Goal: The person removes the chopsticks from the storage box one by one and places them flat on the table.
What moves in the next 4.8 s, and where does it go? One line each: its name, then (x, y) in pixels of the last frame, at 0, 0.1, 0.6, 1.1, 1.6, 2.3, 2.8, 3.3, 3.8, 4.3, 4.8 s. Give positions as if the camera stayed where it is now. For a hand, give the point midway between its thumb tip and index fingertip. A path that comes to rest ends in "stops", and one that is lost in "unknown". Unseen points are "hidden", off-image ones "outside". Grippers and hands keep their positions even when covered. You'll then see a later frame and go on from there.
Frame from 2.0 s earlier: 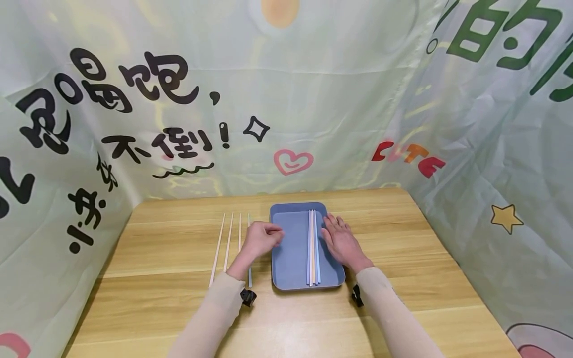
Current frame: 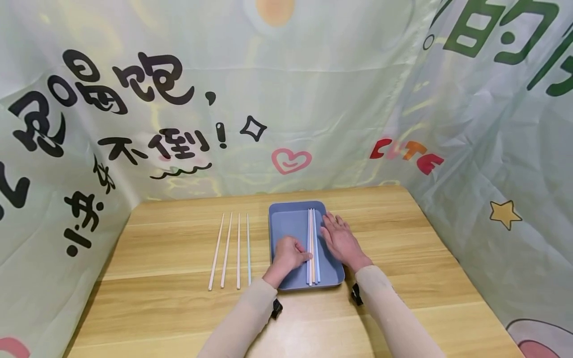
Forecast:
purple chopstick: (308, 247) (308, 247) (305, 246) (303, 246) (301, 245) (294, 235) (281, 229) (261, 229) (241, 232) (226, 236) (211, 242)
left hand: (314, 257) (313, 258) (311, 257) (310, 256) (304, 257) (299, 244) (286, 237) (265, 235) (245, 239) (229, 243) (214, 248)

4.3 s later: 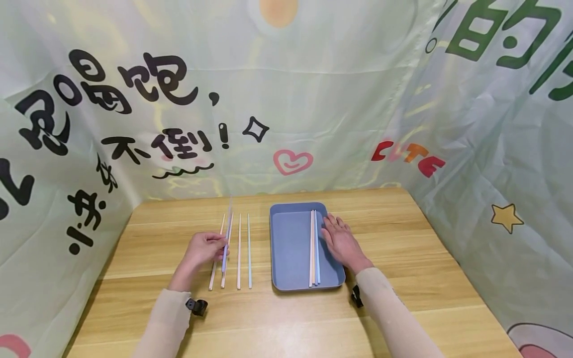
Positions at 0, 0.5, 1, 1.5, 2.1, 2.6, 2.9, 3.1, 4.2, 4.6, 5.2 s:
purple chopstick: (227, 236) (213, 242) (208, 248) stops
left hand: (230, 243) (216, 248) (209, 256) (210, 259) (212, 247) (245, 234) (261, 234) (268, 235) (312, 253) (319, 259) (315, 259)

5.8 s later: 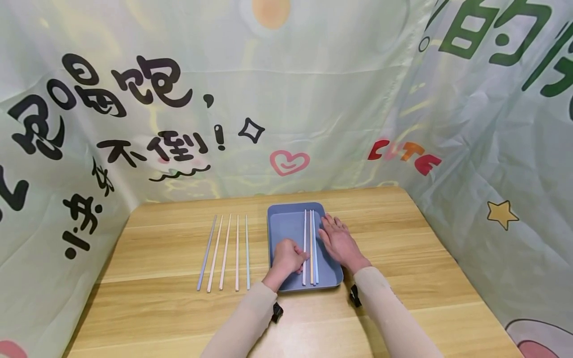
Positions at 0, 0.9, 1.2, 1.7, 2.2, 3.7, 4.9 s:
pale pink chopstick: (304, 248) (301, 248) (297, 242) (286, 231) (265, 226) (200, 244) (196, 254)
left hand: (312, 258) (305, 260) (304, 254) (294, 239) (272, 233) (203, 252) (198, 262)

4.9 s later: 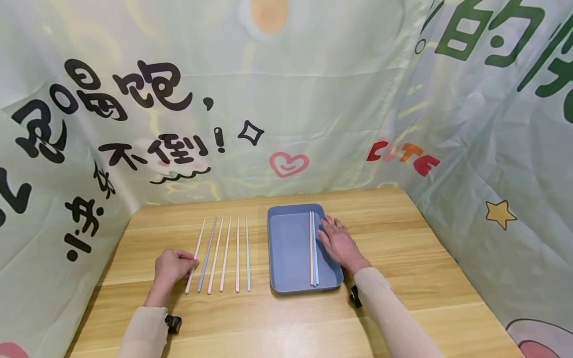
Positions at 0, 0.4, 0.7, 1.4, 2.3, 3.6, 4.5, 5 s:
left hand: (198, 264) (197, 248) (212, 232) (262, 225) (312, 245) (315, 254) (311, 253) (307, 253)

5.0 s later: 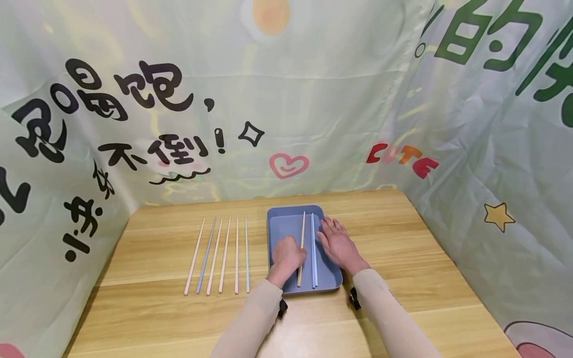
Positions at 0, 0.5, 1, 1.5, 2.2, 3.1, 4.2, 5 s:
pale orange chopstick: (302, 249) (297, 239) (275, 230) (242, 232) (209, 243) (183, 253) stops
left hand: (307, 255) (301, 243) (280, 235) (246, 234) (211, 247) (184, 258) (186, 261) (205, 234)

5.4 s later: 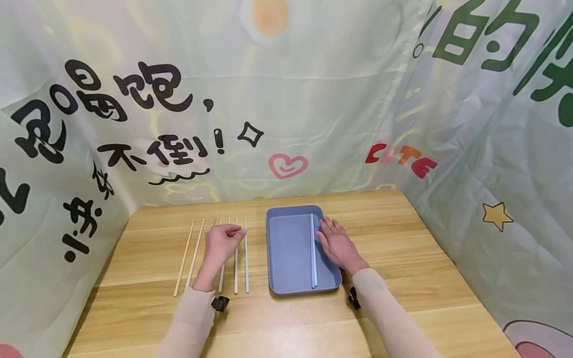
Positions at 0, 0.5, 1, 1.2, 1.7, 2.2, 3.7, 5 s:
purple chopstick: (312, 252) (312, 252) (312, 252) (312, 252) (312, 252) (311, 252) (292, 242) (215, 240)
left hand: (247, 230) (283, 232) (310, 248) (315, 253) (320, 261) (319, 263) (297, 252) (218, 247)

